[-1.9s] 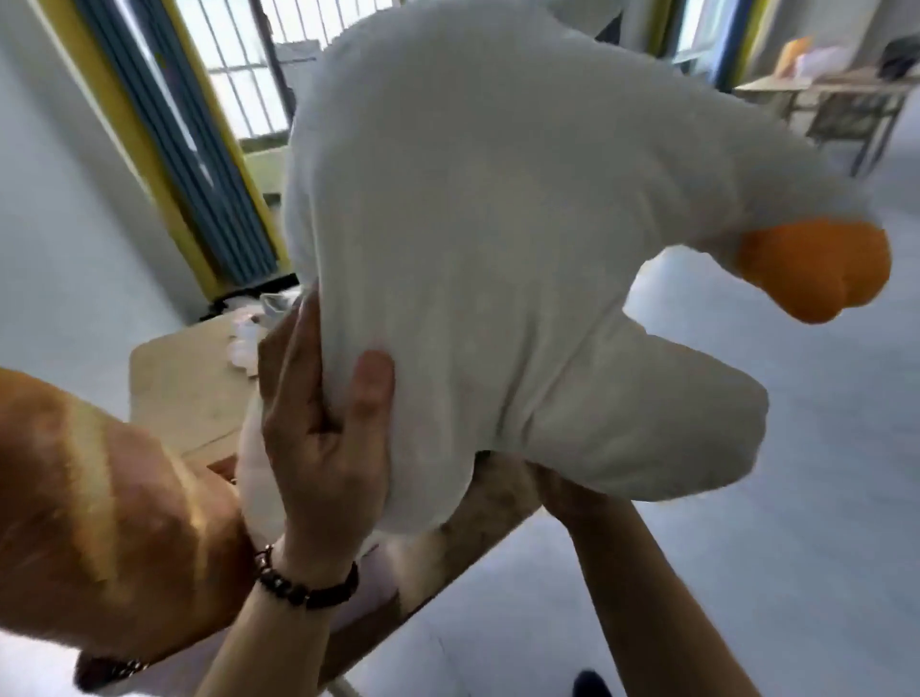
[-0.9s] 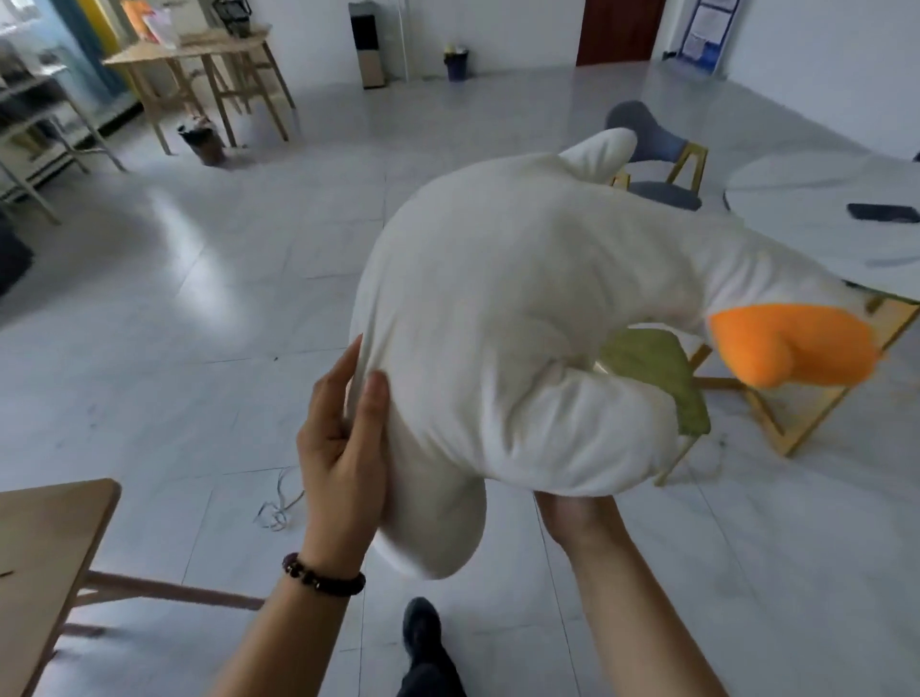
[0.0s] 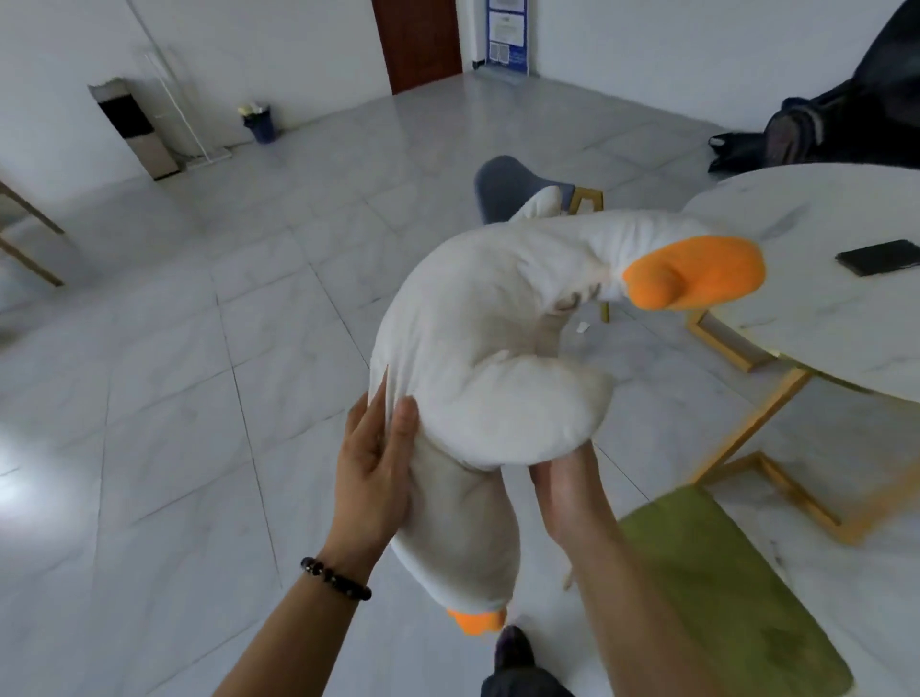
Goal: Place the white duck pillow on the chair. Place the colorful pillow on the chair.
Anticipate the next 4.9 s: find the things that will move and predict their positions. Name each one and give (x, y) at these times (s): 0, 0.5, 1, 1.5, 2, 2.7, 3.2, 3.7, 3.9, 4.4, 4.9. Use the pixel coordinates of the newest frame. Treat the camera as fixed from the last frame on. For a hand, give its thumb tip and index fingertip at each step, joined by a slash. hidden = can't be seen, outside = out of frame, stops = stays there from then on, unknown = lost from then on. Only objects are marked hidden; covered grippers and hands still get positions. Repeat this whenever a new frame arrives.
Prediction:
white duck plush pillow: (467, 366) (488, 201) (581, 151) (544, 210) (531, 217) (533, 225) (528, 232) (533, 221) stops
left hand: (407, 395)/(410, 368) (439, 183)/(458, 188) (534, 112)/(539, 133) (524, 222)/(515, 224) (509, 231)/(503, 229) (533, 209)/(530, 202) (531, 211)/(527, 202) (519, 190)/(516, 187) (525, 232)/(525, 223) (504, 198)/(489, 199) (393, 234)/(370, 238)
right hand: (540, 395)/(522, 376) (522, 191)/(504, 206) (577, 174)/(596, 186) (547, 229)/(562, 236) (537, 243)/(551, 245) (544, 236)/(552, 232) (555, 224)/(570, 223) (524, 256)/(538, 249) (540, 275)/(549, 270) (558, 197)/(563, 203) (442, 185)/(435, 180)

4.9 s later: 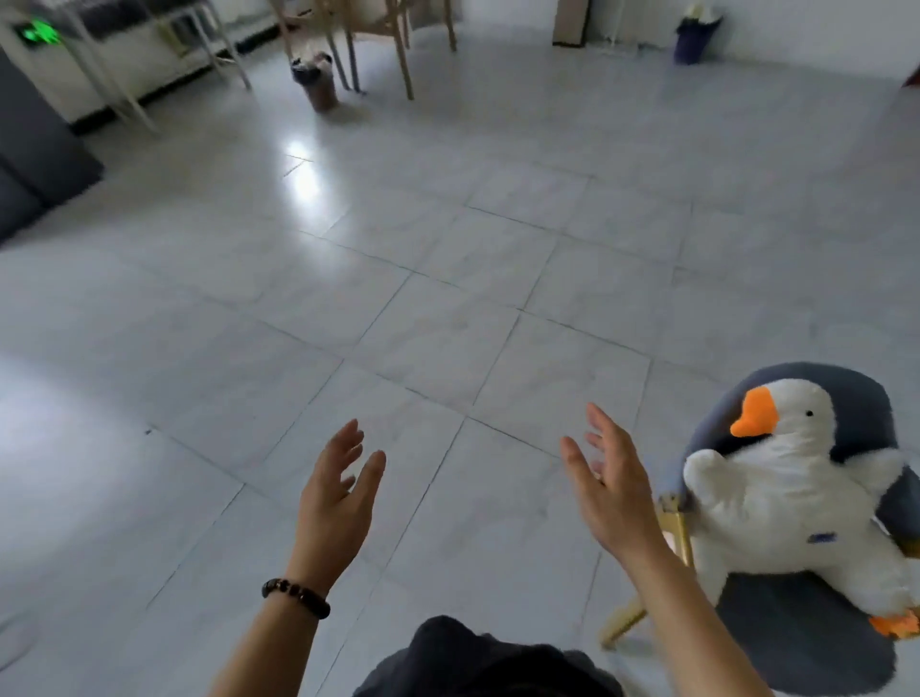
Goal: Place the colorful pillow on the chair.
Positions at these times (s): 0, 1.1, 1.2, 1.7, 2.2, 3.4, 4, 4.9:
left hand: (377, 458)/(359, 423) outside outside unknown
right hand: (565, 440)/(588, 404) outside outside unknown

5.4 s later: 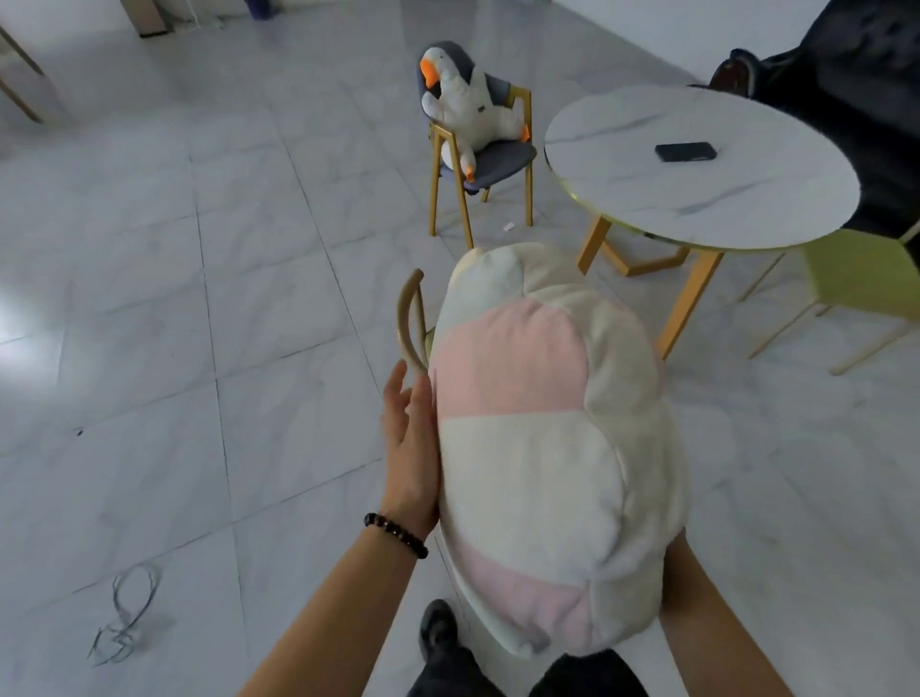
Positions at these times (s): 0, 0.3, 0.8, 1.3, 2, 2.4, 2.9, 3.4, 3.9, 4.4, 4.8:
pastel shell-shaped pillow: (553, 446) (555, 348) (486, 312) (471, 347) (458, 334) (451, 343) (450, 351) (452, 338) (451, 345) (451, 342) (454, 349)
left hand: (424, 378)/(420, 364) (487, 284)/(489, 293) (455, 284)/(451, 303) (443, 324)/(418, 339) (469, 302)/(462, 291) (454, 330)/(450, 320) (485, 335)/(481, 327) (463, 340)/(457, 324) (459, 339)/(453, 323) (464, 343)/(456, 327) (459, 308)/(447, 300)

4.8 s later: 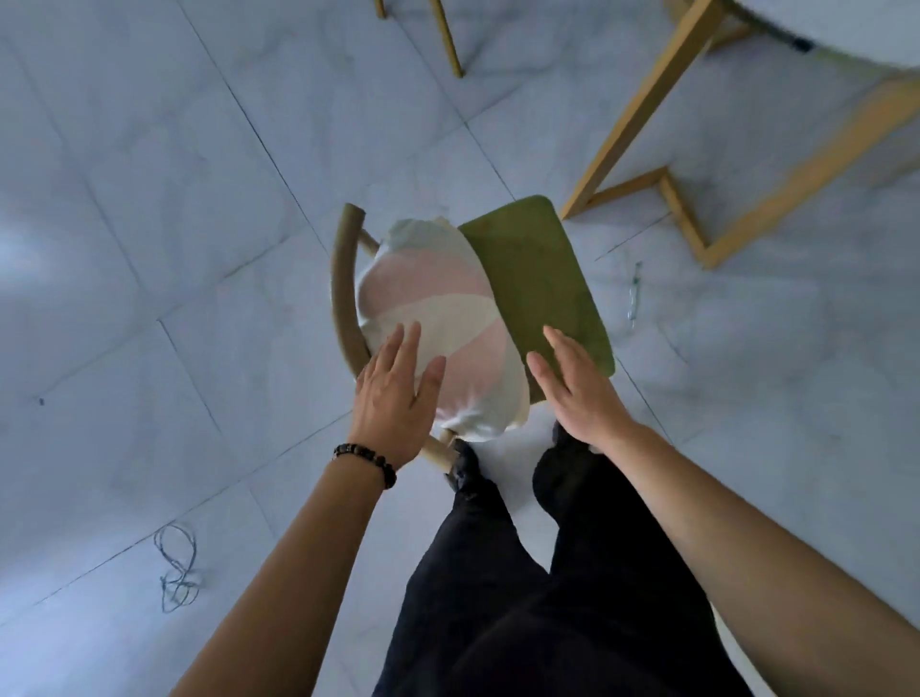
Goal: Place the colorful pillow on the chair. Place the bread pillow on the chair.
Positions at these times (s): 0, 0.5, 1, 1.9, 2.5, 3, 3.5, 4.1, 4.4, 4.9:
left hand: (437, 357)/(413, 320) outside outside outside unknown
right hand: (532, 355)/(547, 326) (514, 399)/(494, 306) outside outside outside outside unknown

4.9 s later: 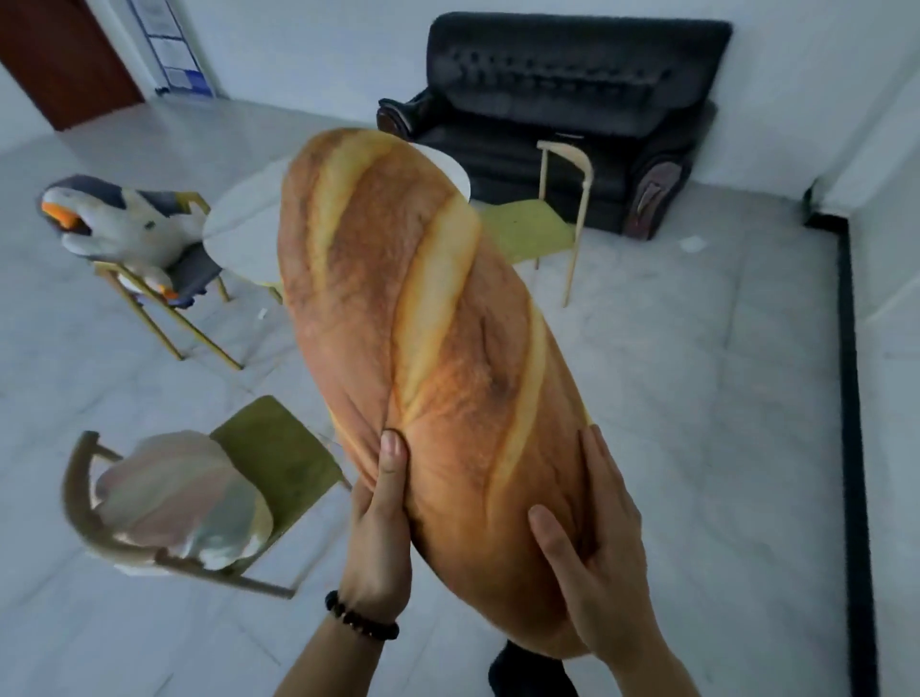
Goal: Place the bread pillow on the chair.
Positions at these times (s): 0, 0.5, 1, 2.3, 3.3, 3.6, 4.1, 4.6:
bread loaf pillow: (438, 381) (480, 183) (527, 116) (538, 202) (539, 190) (536, 190) (543, 201) (539, 188)
left hand: (402, 428)/(422, 408) (469, 159)/(466, 188) (512, 87)/(511, 116) (532, 178)/(524, 196) (514, 190)/(513, 206) (504, 184)/(500, 191) (500, 179)/(497, 184) (519, 192)/(511, 194)
right hand: (543, 512)/(590, 424) (544, 195)/(564, 172) (563, 97)/(580, 100) (551, 184)/(571, 182) (524, 175)/(524, 166) (513, 162)/(511, 155) (515, 168)/(514, 168) (530, 174)/(529, 168)

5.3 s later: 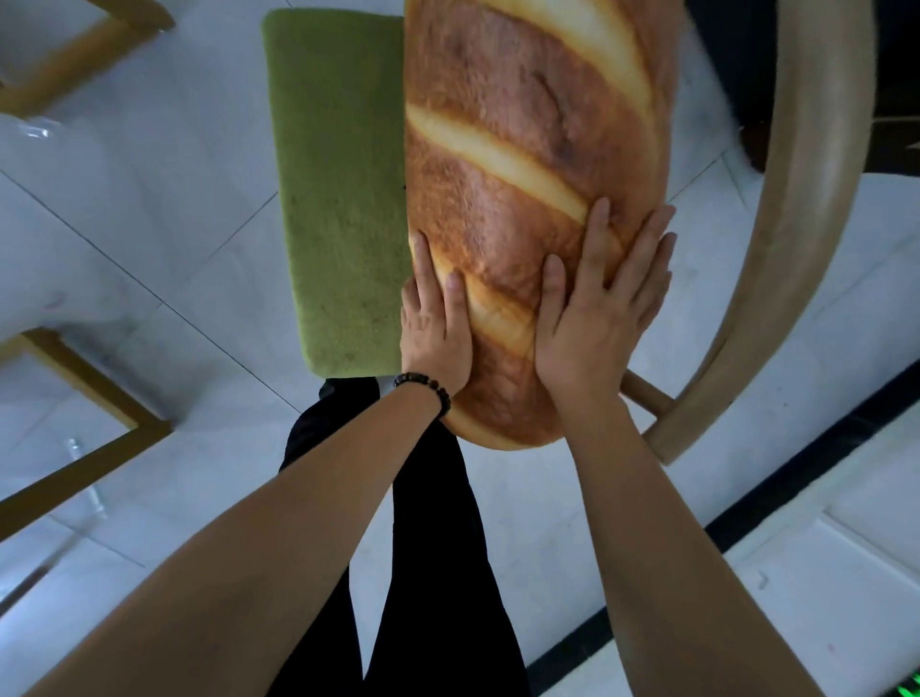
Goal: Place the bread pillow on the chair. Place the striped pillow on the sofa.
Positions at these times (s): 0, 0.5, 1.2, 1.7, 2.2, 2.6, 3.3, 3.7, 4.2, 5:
bread loaf pillow: (535, 165) (538, 188) (535, 172) (506, 249) (506, 249) (506, 249) hidden hidden hidden hidden
left hand: (453, 270)/(419, 233) (455, 327)/(426, 296) (462, 253)/(437, 215) unknown
right hand: (557, 255)/(609, 204) (526, 353)/(571, 309) (556, 227)/(601, 164) unknown

